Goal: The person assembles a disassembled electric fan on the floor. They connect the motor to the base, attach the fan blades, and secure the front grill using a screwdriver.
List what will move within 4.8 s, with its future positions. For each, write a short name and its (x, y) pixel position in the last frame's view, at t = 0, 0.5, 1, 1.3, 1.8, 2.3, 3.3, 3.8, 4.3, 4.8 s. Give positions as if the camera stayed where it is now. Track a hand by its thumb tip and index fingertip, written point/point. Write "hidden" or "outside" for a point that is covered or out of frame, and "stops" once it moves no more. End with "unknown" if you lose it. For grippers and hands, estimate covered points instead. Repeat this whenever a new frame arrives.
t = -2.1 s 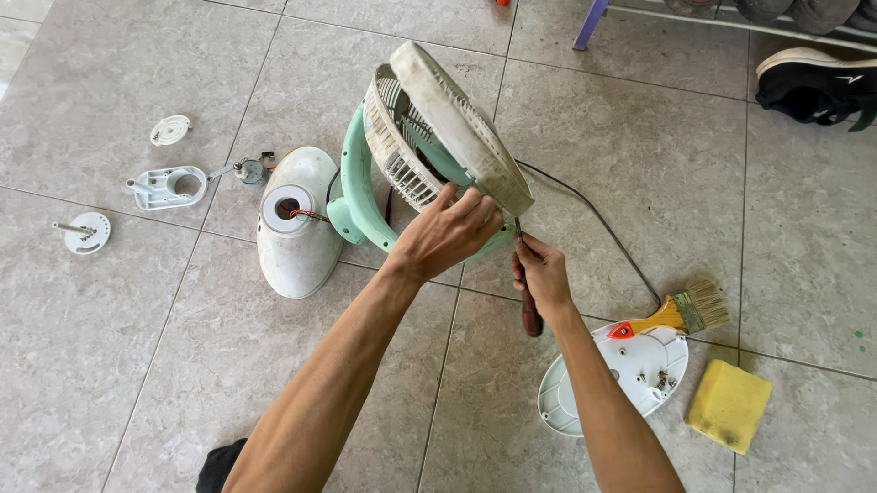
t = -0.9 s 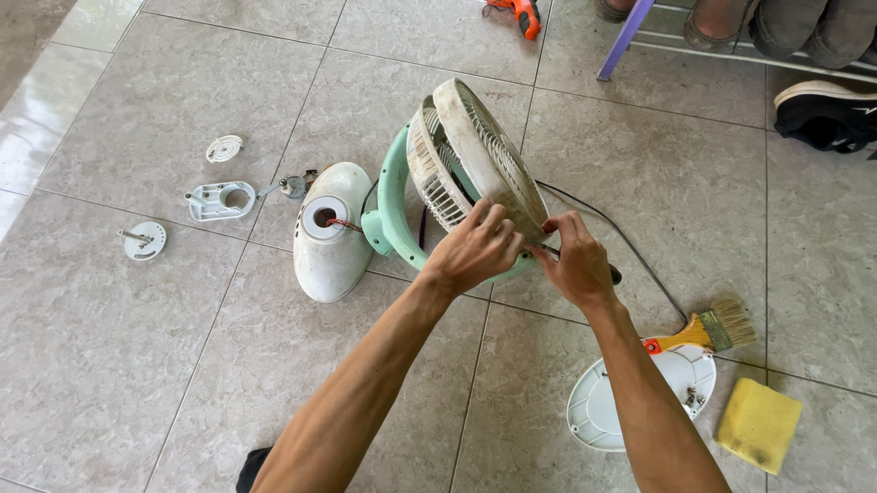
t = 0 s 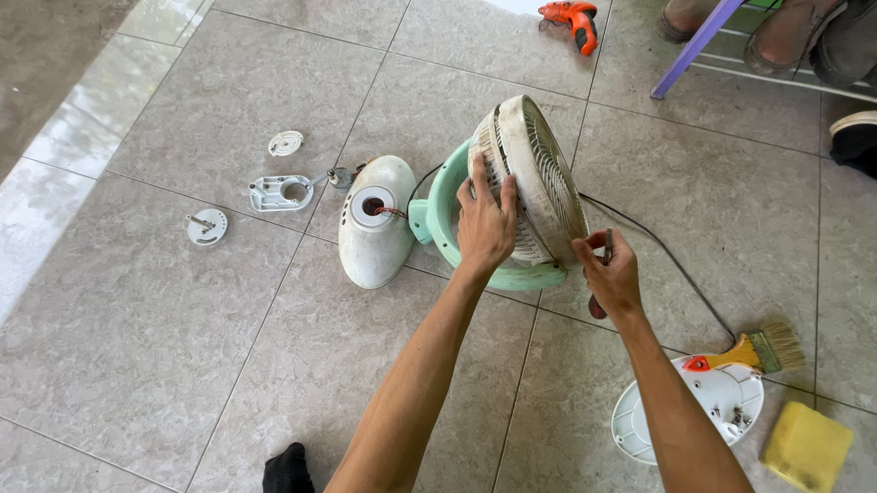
green and white electric fan: (504, 199) (507, 195) (500, 196) (484, 193) (435, 192) (422, 167) (418, 158) (433, 154) (423, 155) (431, 170)
screwdriver with red and black handle: (602, 281) (588, 282) (585, 279) (605, 286) (566, 232) (553, 214) (477, 185) (450, 192) (482, 222) (508, 242)
left hand: (510, 179)/(476, 154) (494, 182)/(465, 161) (482, 283)/(475, 242) (452, 269)/(440, 208) (389, 204)/(360, 145) (382, 160)/(358, 124) (385, 170)/(359, 141) (385, 169)/(362, 145) (379, 162)/(354, 128) (442, 227)/(441, 183)
right hand: (577, 242)/(584, 245) (558, 273)/(594, 242) (545, 274)/(583, 256) (521, 272)/(567, 247) (444, 217)/(502, 177) (458, 198)/(504, 158) (396, 167)/(435, 137) (378, 175)/(402, 148) (409, 182)/(436, 181) (494, 251)/(519, 252)

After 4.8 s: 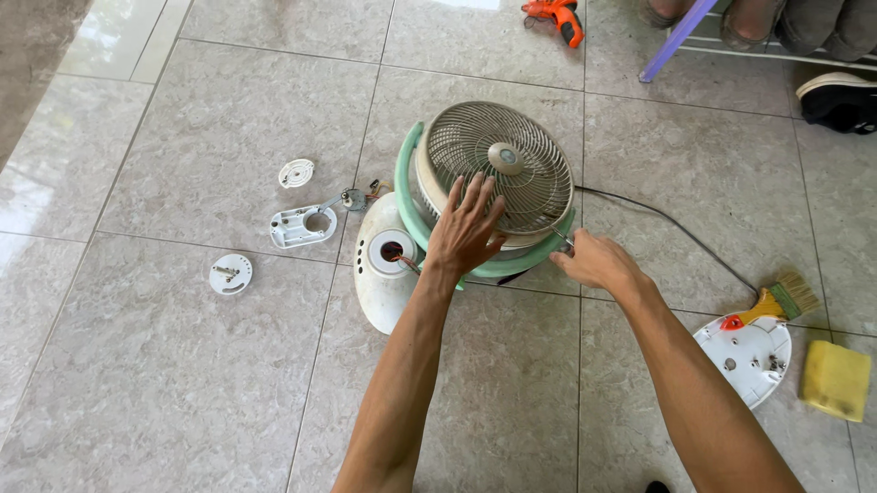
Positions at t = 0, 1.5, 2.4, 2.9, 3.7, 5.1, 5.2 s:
green and white electric fan: (486, 185) (496, 183) (492, 185) (494, 184) (506, 185) (491, 184) (489, 184)
screwdriver with red and black handle: (567, 242) (647, 213) (587, 227) (598, 246) (651, 244) (615, 240) (611, 235)
left hand: (505, 239)/(499, 196) (561, 230)/(542, 181) (560, 230)/(543, 187) (563, 227)/(544, 185) (556, 245)/(524, 183) (537, 249)/(508, 190) (535, 250)/(509, 190)
right hand: (557, 254)/(578, 250) (601, 218)/(593, 222) (581, 229)/(580, 231) (574, 231)/(575, 237) (585, 237)/(589, 243) (569, 235)/(569, 241) (566, 232)/(565, 238)

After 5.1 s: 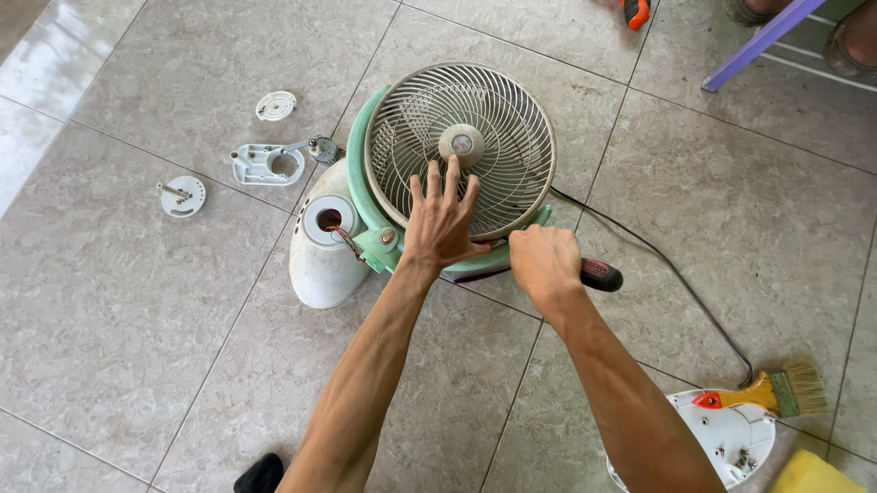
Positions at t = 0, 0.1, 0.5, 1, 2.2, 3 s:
screwdriver with red and black handle: (578, 268) (576, 261) (566, 287) (522, 250) (553, 272) (528, 260)
left hand: (488, 253)/(469, 177) (487, 254)/(470, 177) (486, 252)/(471, 177) (486, 243)/(468, 169) (424, 238)/(419, 195) (388, 223)/(398, 202)
right hand: (526, 247)/(527, 254) (525, 243)/(524, 250) (518, 257)/(519, 261) (511, 244)/(518, 258) (499, 247)/(506, 232) (456, 238)/(463, 225)

